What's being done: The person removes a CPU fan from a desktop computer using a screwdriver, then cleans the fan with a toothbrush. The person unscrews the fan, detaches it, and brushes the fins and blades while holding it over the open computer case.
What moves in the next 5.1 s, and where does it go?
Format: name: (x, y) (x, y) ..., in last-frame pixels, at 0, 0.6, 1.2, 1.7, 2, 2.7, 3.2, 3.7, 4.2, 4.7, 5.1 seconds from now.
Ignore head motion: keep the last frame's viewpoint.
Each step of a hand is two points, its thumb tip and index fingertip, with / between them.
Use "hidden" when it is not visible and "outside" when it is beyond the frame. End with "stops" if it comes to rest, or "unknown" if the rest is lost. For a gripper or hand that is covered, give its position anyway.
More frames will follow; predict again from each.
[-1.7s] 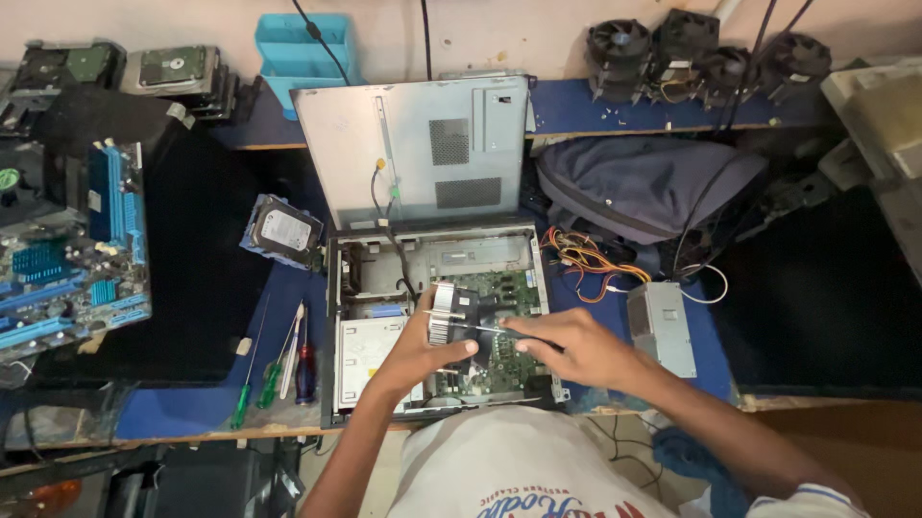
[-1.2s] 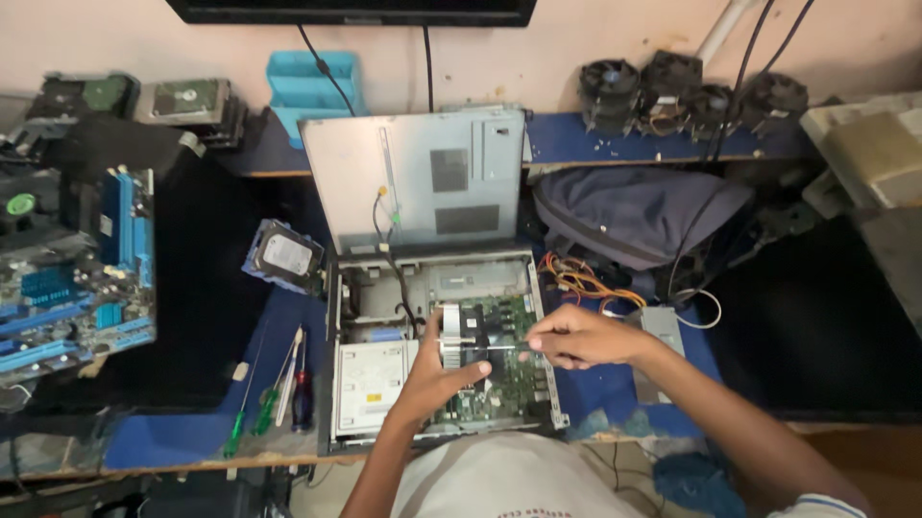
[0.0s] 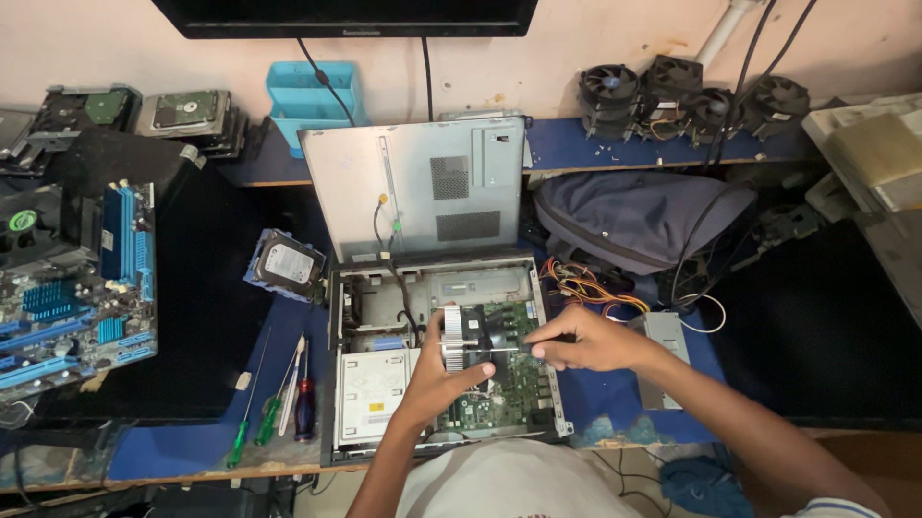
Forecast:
right hand: (533, 352)/(519, 352) (536, 345)/(520, 351) (531, 361)/(512, 338) (536, 345)/(521, 349) (536, 357)/(521, 341) (536, 341)/(527, 347) (537, 344)/(525, 343) (539, 347)/(525, 342) (539, 332)/(526, 345) (539, 356)/(527, 341) (538, 335)/(526, 343)

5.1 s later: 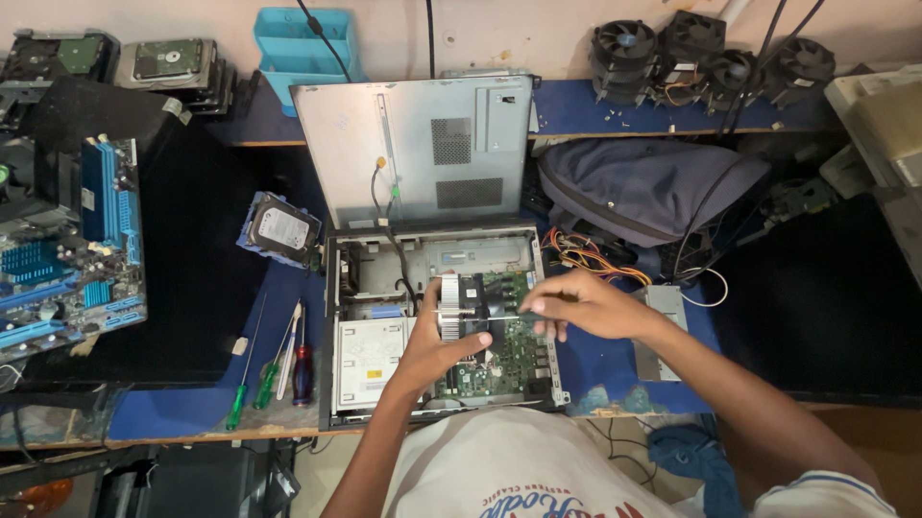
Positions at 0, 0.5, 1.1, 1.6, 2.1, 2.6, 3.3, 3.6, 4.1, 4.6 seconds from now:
right hand: (538, 306)/(525, 314) (535, 325)/(525, 314) (534, 313)/(544, 329) (534, 322)/(531, 313) (540, 316)/(526, 313) (541, 304)/(534, 316) (547, 310)/(536, 313) (545, 325)/(538, 313) (548, 307)/(535, 312) (550, 326)/(540, 312)

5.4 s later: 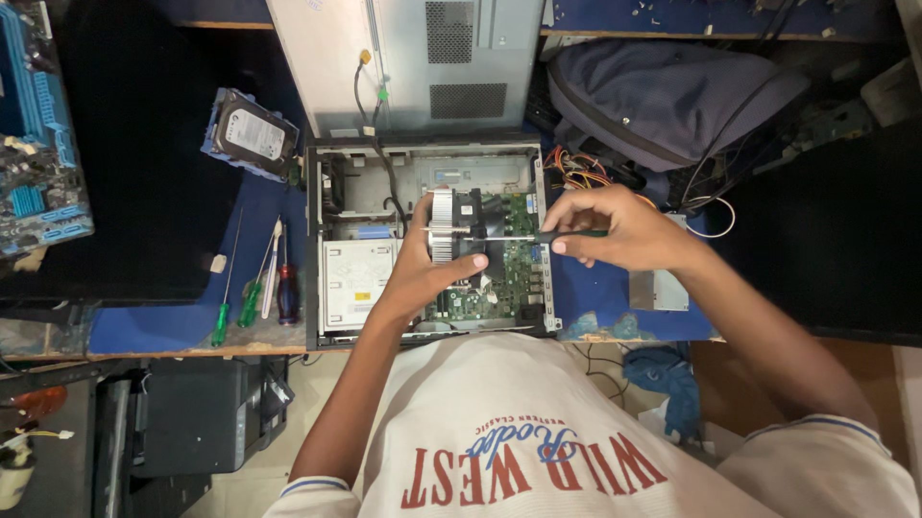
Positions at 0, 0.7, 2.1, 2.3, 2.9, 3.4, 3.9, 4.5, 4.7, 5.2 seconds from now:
CPU cooler with black fan and silver heatsink: (458, 226) (457, 226) (463, 231) (455, 237) (443, 251) (441, 252) (443, 253) (458, 252) (469, 253) (504, 278)
black screwdriver with teal cap: (540, 237) (558, 234) (575, 201) (677, 119) hidden hidden (749, 66) (711, 120) (694, 145) hidden
left hand: (483, 262)/(448, 191) (482, 258)/(446, 192) (486, 264)/(443, 196) (479, 270)/(440, 205) (468, 281)/(428, 220) (467, 281)/(428, 220) (469, 280)/(428, 220) (483, 292)/(431, 209) (501, 303)/(436, 203) (516, 313)/(464, 219)
right hand: (555, 250)/(546, 234) (579, 246)/(570, 231) (599, 190)/(604, 178) (679, 114)/(688, 106) unknown

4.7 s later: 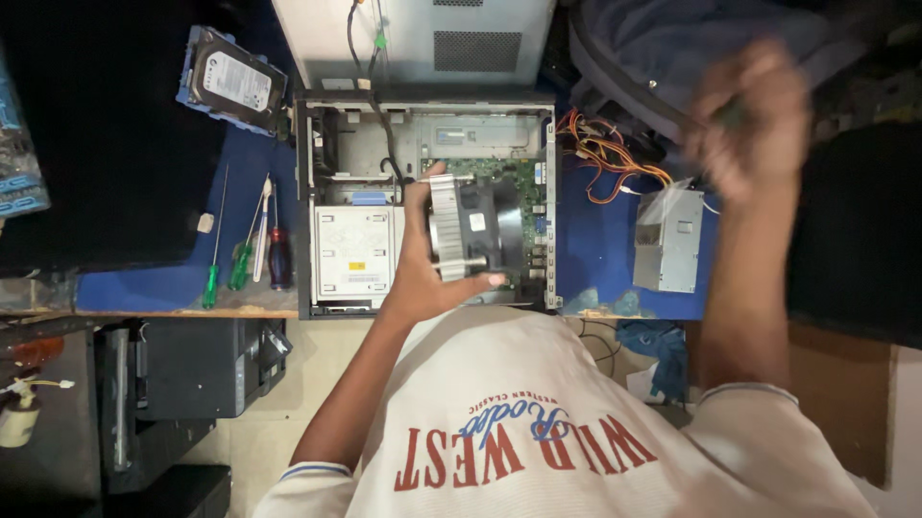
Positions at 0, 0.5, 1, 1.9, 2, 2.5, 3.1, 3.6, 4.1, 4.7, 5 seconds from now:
CPU cooler with black fan and silver heatsink: (470, 226) (506, 255) (523, 242) (485, 219) (487, 219) (498, 222) (505, 222) (488, 203) (484, 200) (468, 208) (469, 214)
black screwdriver with teal cap: (725, 115) hidden hidden (630, 221) (674, 233) (631, 219) (606, 221) (581, 209) (575, 209) (545, 224) (544, 218)
left hand: (501, 279)/(437, 170) (516, 291)/(467, 194) (475, 298)/(420, 174) (507, 270)/(464, 168) (510, 270)/(468, 167) (520, 274)/(486, 172) (523, 272)/(490, 170) (510, 254)/(472, 152) (501, 253)/(467, 148) (483, 254)/(457, 159) (485, 254)/(456, 165)
right hand: (747, 78)/(733, 96) (568, 269)/(514, 230) (579, 259)/(535, 216) (643, 202)/(655, 189) (727, 208)/(746, 205) (722, 201)/(735, 198) (678, 206)/(689, 201) (630, 196)/(655, 183) (617, 198)/(625, 189) (580, 208)/(571, 217) (566, 207)/(565, 215)

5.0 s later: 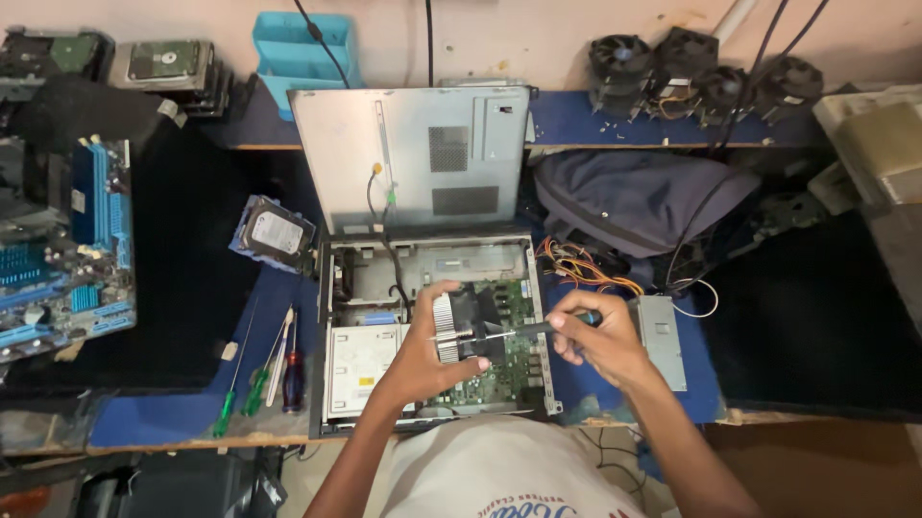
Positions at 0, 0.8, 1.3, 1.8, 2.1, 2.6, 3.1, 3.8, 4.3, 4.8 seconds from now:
black screwdriver with teal cap: (536, 328) (532, 368) (520, 359) (528, 360) (523, 348) stops
left hand: (485, 364)/(454, 286) (479, 390)/(475, 299) (470, 388)/(467, 297) (476, 386)/(463, 297) (473, 380)/(454, 293) stops
right hand: (554, 317)/(554, 324) (547, 371)/(517, 378) (542, 378)/(509, 346) (539, 361)/(511, 360) (531, 357)/(501, 343) (529, 350)/(511, 335) (531, 350)/(515, 334) (533, 343)/(522, 337) (531, 349)/(519, 335) (532, 352)/(520, 336)

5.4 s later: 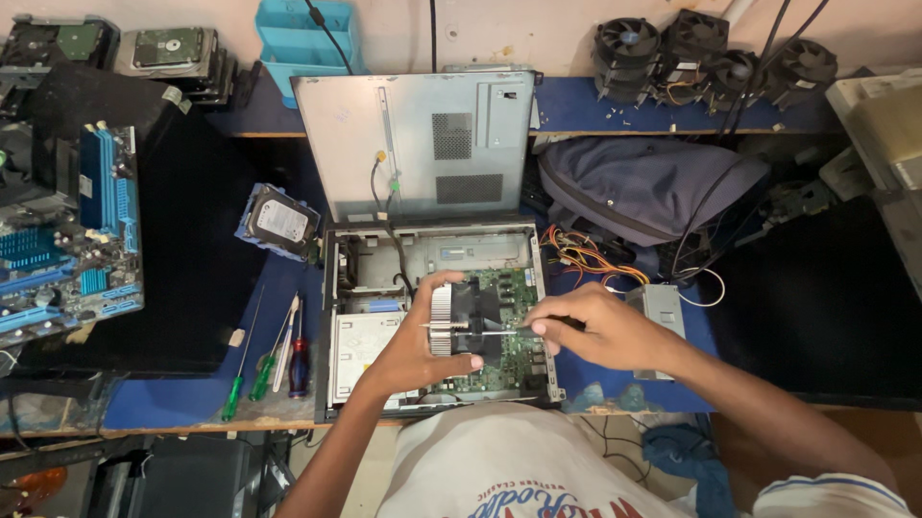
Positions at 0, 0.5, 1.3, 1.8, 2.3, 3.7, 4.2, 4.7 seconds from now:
black screwdriver with teal cap: (527, 331) (527, 332) (527, 329) (529, 328) (529, 328) (534, 319) (541, 313) (552, 312)
left hand: (479, 365)/(461, 277) (478, 364)/(460, 277) (479, 361)/(460, 274) (477, 361)/(458, 276) (479, 362)/(459, 275) (483, 356)/(461, 268) (485, 348)/(462, 259) (482, 346)/(458, 257)
right hand: (537, 326)/(524, 326) (534, 345)/(526, 326) (536, 343)/(529, 321) (538, 343)/(531, 325) (538, 326)/(529, 327) (544, 324)/(533, 317) (555, 329)/(545, 305) (568, 329)/(559, 304)

